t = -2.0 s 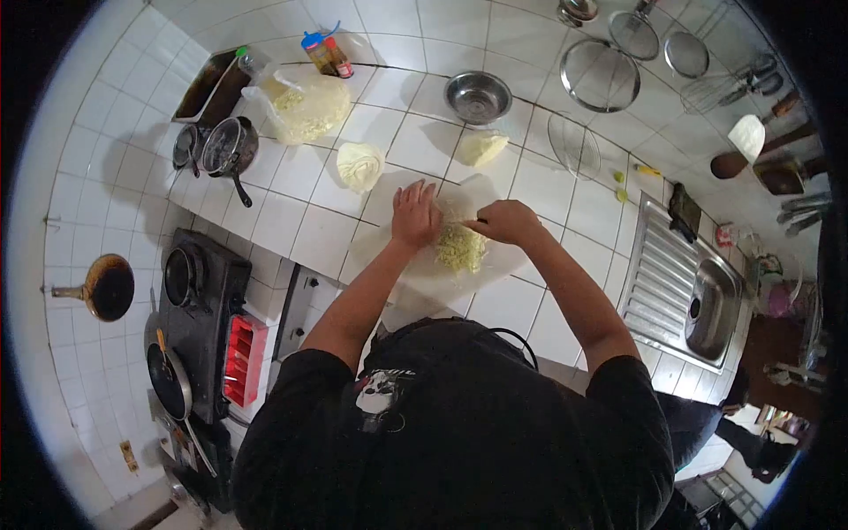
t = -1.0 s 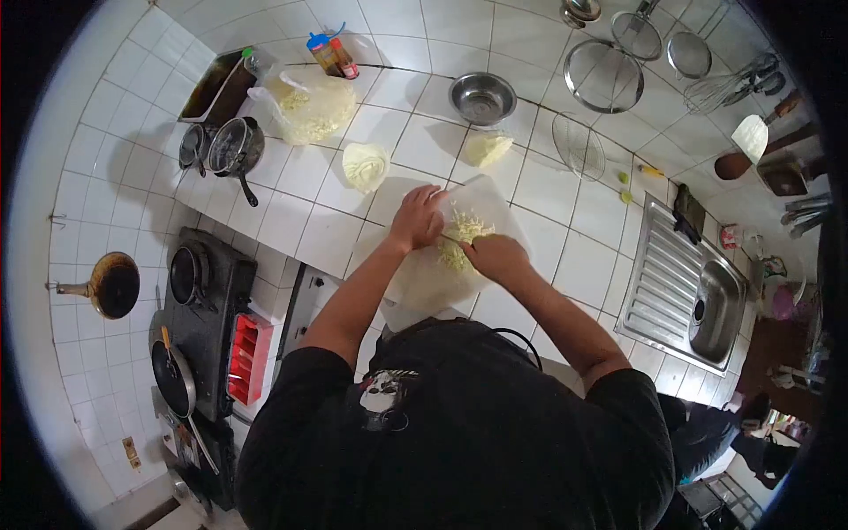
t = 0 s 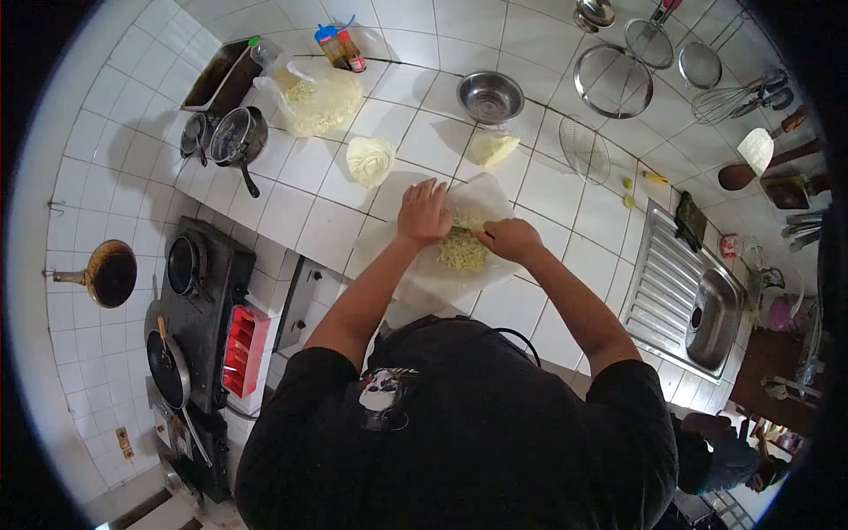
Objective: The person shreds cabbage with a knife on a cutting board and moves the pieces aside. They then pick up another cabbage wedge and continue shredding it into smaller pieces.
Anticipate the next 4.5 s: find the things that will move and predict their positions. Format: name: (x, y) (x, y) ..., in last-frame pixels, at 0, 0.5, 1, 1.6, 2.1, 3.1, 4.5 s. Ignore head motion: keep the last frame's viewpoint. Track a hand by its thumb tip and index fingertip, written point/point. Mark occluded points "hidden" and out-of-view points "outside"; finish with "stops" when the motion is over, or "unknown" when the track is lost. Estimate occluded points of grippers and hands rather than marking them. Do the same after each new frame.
large kitchen knife with black handle: (464, 231) (467, 224) (467, 239) (467, 240) (459, 247) (452, 274) (472, 246)
left hand: (445, 208)/(445, 179) (446, 203)/(441, 176) (450, 216)/(449, 186) (448, 216)/(450, 187) (450, 219)/(458, 192) (443, 242)/(453, 209) (461, 220)/(458, 185)
right hand: (475, 231)/(493, 236) (479, 224)/(496, 229) (478, 243)/(495, 250) (476, 242)/(495, 251) (470, 250)/(488, 263) (465, 283)/(478, 289) (487, 253)/(503, 258)

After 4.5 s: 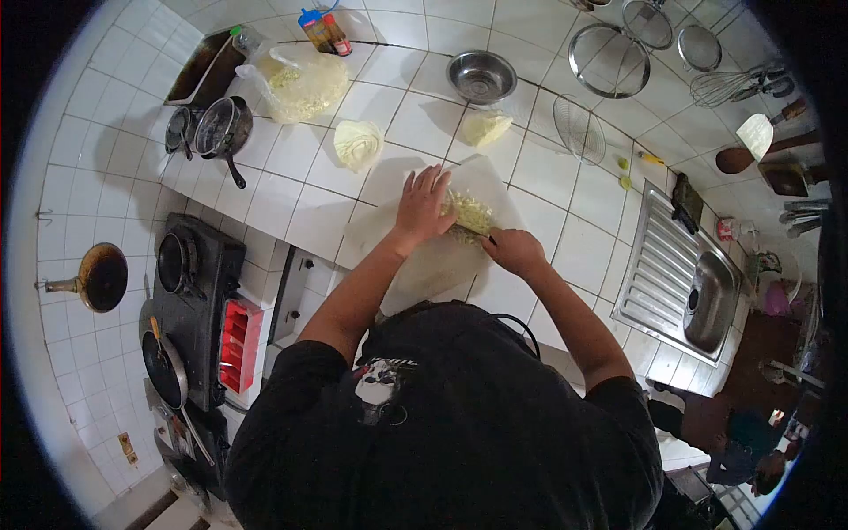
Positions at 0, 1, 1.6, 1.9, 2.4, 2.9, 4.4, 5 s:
large kitchen knife with black handle: (466, 229) (467, 208) (467, 188) (459, 169) (465, 191) (468, 212) (441, 249) (486, 235)
left hand: (454, 203)/(449, 167) (446, 196)/(432, 168) (439, 172)/(423, 144) (434, 157)/(415, 133) (439, 179)/(423, 154) (447, 189)/(443, 160) (433, 212)/(436, 182) (482, 202)/(492, 168)
right hand: (481, 236)/(498, 241) (483, 213)/(500, 211) (480, 191)/(498, 189) (474, 171)/(492, 168) (480, 192)/(497, 189) (481, 217)/(497, 218) (450, 261)/(463, 269) (496, 249)/(507, 258)

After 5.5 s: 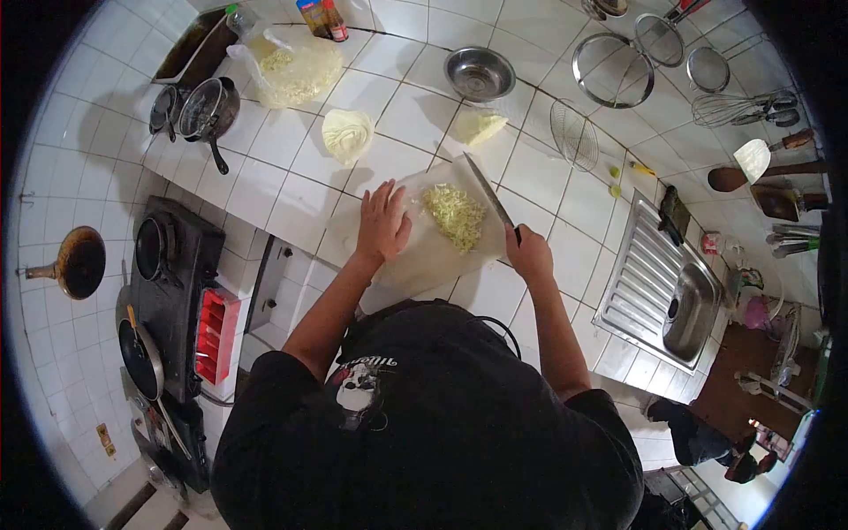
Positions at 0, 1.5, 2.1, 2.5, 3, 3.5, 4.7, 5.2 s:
large kitchen knife with black handle: (493, 199) (468, 210) (454, 231) (459, 228) (463, 222) (469, 208) (471, 188) (462, 165)
left hand: (405, 213)/(400, 182) (443, 174)/(437, 148) (463, 186)/(456, 154) (463, 179)/(454, 148) (460, 172)/(447, 143) (459, 164)/(439, 138) (446, 156)/(414, 136) (415, 188)/(391, 158)
right hand: (507, 224)/(517, 236) (487, 228)/(502, 236) (462, 251)/(474, 255) (470, 244)/(481, 250) (475, 236)/(488, 241) (483, 221)/(499, 225) (491, 189)/(504, 187) (494, 180)/(506, 180)

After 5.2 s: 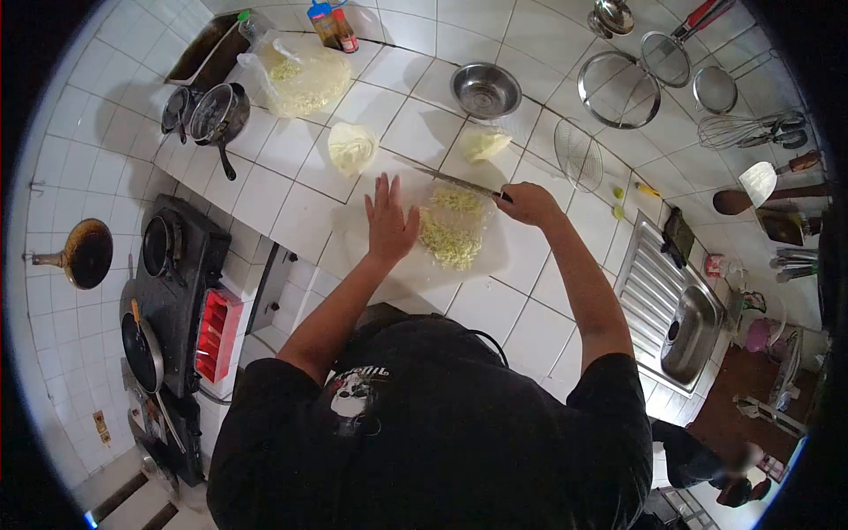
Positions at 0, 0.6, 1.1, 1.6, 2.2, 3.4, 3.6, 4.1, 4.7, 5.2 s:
large kitchen knife with black handle: (464, 183) (460, 209) (466, 217) (495, 219) (507, 232) (469, 231) (478, 207) (422, 242) (442, 241) (391, 261)
left hand: (416, 205)/(393, 173) (436, 234)/(432, 218) (448, 247)/(452, 229) (431, 241)/(431, 233) (432, 241)/(428, 239) (399, 241)/(392, 219) (399, 238)/(391, 216) (365, 209)/(354, 193) (358, 216)/(351, 201) (317, 223)/(318, 213)
right hand: (495, 199)/(508, 199) (475, 234)/(484, 247) (475, 235)/(470, 256) (499, 237)/(499, 254) (512, 248)/(512, 269) (484, 259)/(498, 262) (491, 231)/(506, 234) (438, 270)/(452, 273) (448, 267)/(455, 282) (408, 283)/(421, 287)

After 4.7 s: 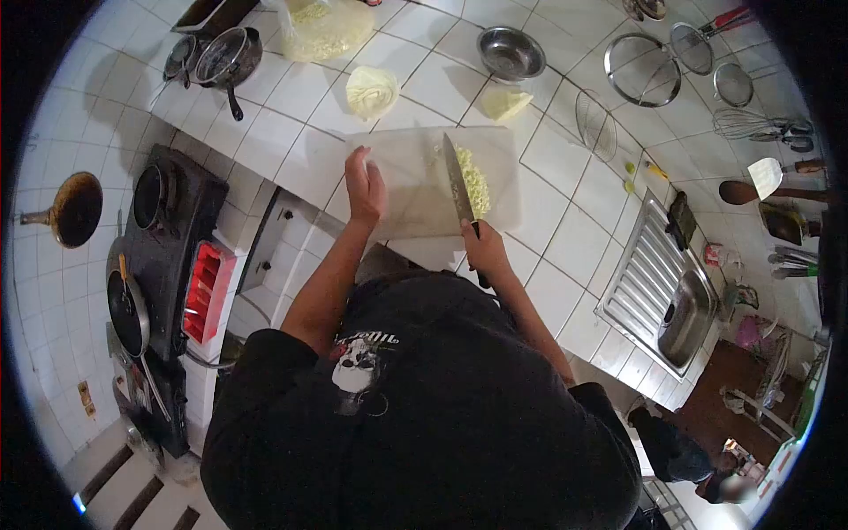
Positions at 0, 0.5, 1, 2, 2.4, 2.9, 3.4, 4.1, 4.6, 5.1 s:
large kitchen knife with black handle: (460, 192) (405, 209) (461, 196) (422, 169) (455, 182) (484, 157) (478, 160) (488, 162) (460, 198) (410, 205)
translucent white cutting board: (436, 182) (436, 182) (436, 182) (436, 182) (436, 182) (428, 177) (422, 171) stops
left hand: (373, 160)/(367, 145) (329, 164)/(331, 155) (355, 168)/(356, 156) (360, 160)/(358, 139) (363, 160)/(359, 138) (363, 148)/(362, 131) (362, 154)/(371, 131) (414, 168)/(419, 141) (453, 177)/(463, 158) (412, 136)/(410, 128)
right hand: (465, 219)/(470, 236) (422, 232)/(432, 239) (459, 222)/(463, 242) (423, 193)/(425, 216) (442, 206)/(436, 227) (499, 180)/(515, 187) (506, 170)/(518, 163) (516, 182)/(529, 181) (474, 222)/(486, 213) (425, 227)/(435, 238)

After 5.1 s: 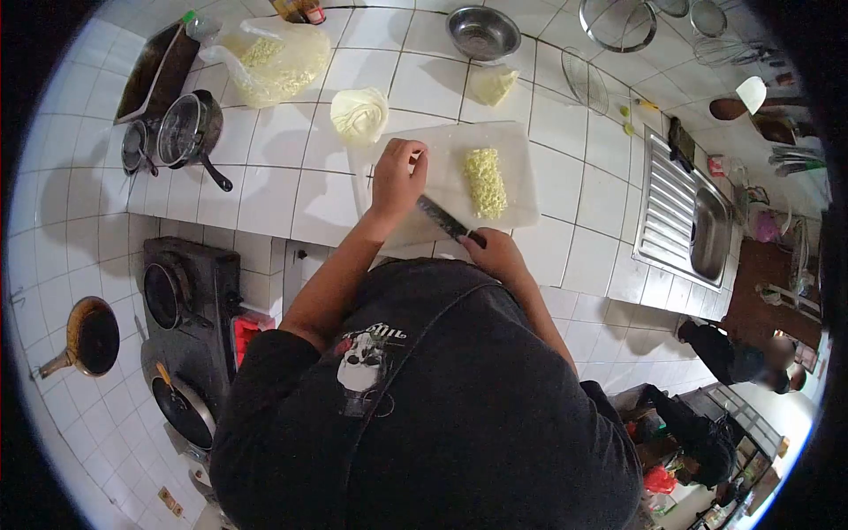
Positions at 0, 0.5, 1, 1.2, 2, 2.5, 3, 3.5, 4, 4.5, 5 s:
large kitchen knife with black handle: (441, 217) (432, 228) (465, 199) (453, 194) (455, 201) (469, 195) (474, 147) (464, 142) (447, 126) (429, 129) (427, 130)
large pale cabbage wedge: (359, 115) (359, 115) (359, 115) (359, 115) (360, 114) (369, 110) (411, 176) (432, 212) (428, 201) (411, 199) (411, 200)
left hand: (425, 150)/(420, 143) (428, 156)/(418, 164) (416, 172)/(411, 167) (398, 188)/(393, 185) (373, 123)/(349, 105) (358, 103)/(345, 110) (399, 183)/(396, 170) (419, 204)/(417, 197) (414, 191)/(419, 186) (407, 193)/(413, 189) (403, 196)/(406, 191)
right hand: (464, 235)/(475, 240) (457, 240)/(468, 248) (480, 231)/(494, 244) (472, 221)/(483, 238) (474, 229)/(484, 240) (490, 229)/(502, 239) (451, 191)/(467, 200) (444, 199)/(462, 193) (429, 192)/(460, 183) (421, 197)/(445, 187) (422, 197)/(442, 184)

